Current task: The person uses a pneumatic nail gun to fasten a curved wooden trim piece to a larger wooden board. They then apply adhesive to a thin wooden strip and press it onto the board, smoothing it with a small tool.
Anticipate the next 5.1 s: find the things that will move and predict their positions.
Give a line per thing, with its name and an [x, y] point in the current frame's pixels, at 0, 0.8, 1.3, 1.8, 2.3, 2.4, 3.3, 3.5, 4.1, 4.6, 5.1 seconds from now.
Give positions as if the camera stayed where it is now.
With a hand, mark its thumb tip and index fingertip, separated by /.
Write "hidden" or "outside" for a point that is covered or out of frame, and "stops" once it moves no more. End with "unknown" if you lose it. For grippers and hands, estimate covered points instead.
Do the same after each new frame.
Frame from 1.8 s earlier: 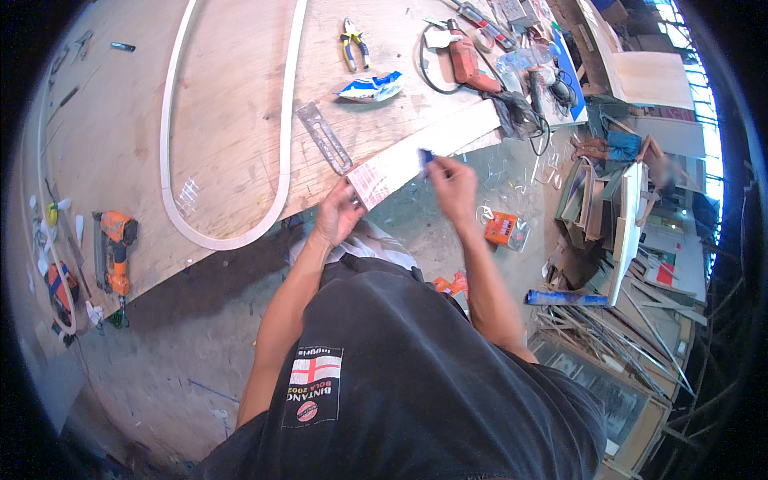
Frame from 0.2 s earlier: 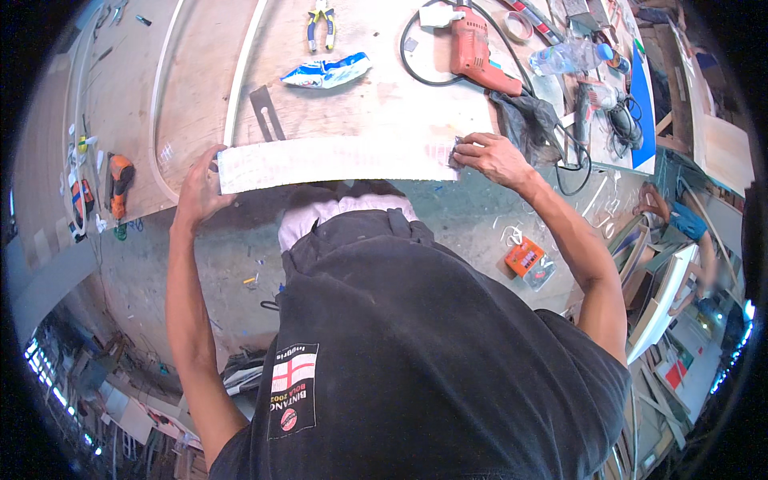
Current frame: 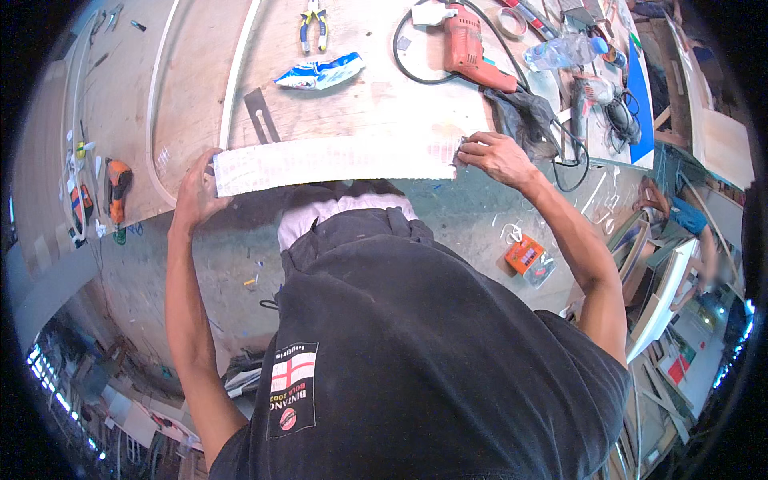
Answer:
thin grooved wooden strip: [336, 161] [338, 160] [349, 145] [354, 147] [342, 147] [343, 146] [349, 145] [347, 143] [351, 145] [360, 136] [366, 134]
small blue glue spreader: [461, 152] [445, 173] [462, 141] [486, 135] [470, 139] [472, 140] [298, 170] [283, 177] [373, 134] [319, 148] [274, 160]
left hand: [227, 196]/[218, 152] [234, 195]/[225, 153] [264, 189]/[245, 145] [249, 171]/[260, 149] [245, 169]/[254, 146] [247, 171]/[256, 148] [255, 173]/[263, 149] [261, 176]/[265, 150] [264, 165]/[274, 145] [273, 165]/[281, 146] [272, 162]/[290, 150]
right hand: [476, 163]/[464, 154] [463, 185]/[452, 173] [470, 150]/[470, 139] [485, 140]/[489, 135] [474, 145]/[479, 140] [477, 146]/[484, 141] [297, 183]/[302, 175] [283, 190]/[289, 178] [376, 143]/[380, 133] [321, 154]/[327, 150] [282, 165]/[287, 154]

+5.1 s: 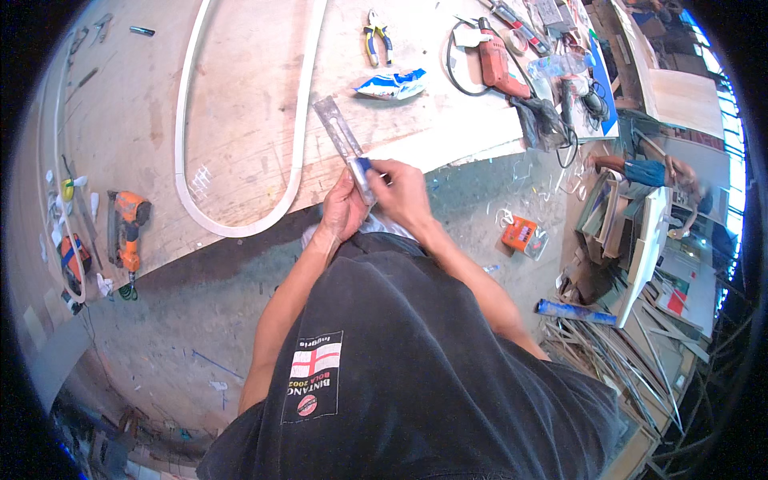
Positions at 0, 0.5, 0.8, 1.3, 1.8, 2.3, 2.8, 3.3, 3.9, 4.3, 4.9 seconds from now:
thin grooved wooden strip: [446, 139] [438, 148] [438, 147] [437, 147] [433, 145] [435, 144] [445, 155] [425, 149] stops
small blue glue spreader: [364, 167] [461, 140] [405, 161] [438, 168] [526, 135] [512, 137] [525, 119] [528, 138] [528, 132] [473, 162] [522, 129]
left hand: [351, 171]/[364, 159] [352, 192]/[348, 193] [351, 190]/[350, 194] [351, 189]/[350, 194] [334, 188]/[328, 184] [351, 205]/[328, 181] [329, 165]/[317, 156] [319, 157]/[314, 159] [314, 158]/[309, 160] [316, 156]/[314, 159] [322, 157]/[314, 158]
right hand: [377, 171]/[375, 160] [463, 149]/[462, 140] [409, 173]/[409, 164] [439, 173]/[437, 168] [528, 137]/[523, 133] [517, 137]/[510, 132] [532, 120]/[525, 116] [537, 139]/[526, 130] [536, 130]/[528, 122] [485, 160]/[479, 155] [528, 143]/[526, 129]

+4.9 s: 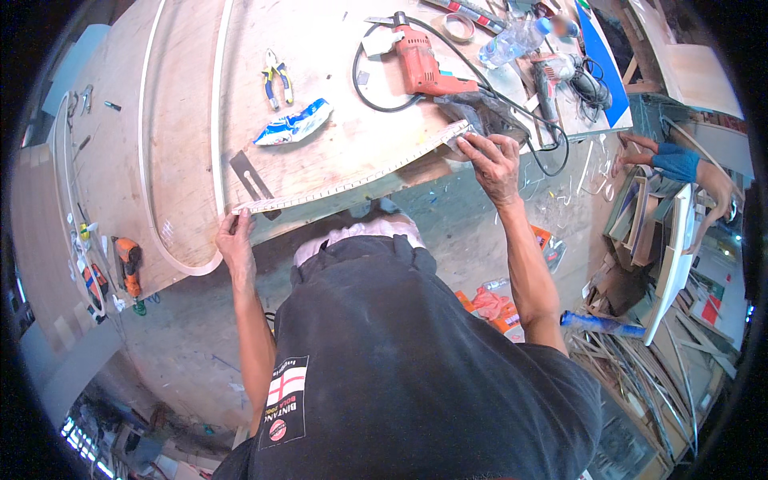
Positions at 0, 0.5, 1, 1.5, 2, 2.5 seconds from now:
small blue glue spreader: [460, 140] [458, 136] [472, 133] [430, 162] [386, 182] [338, 198]
right hand: [474, 155]/[461, 140] [474, 149]/[460, 133] [484, 150]/[471, 134] [443, 173]/[430, 158] [396, 196]/[384, 181] [347, 215]/[332, 201]

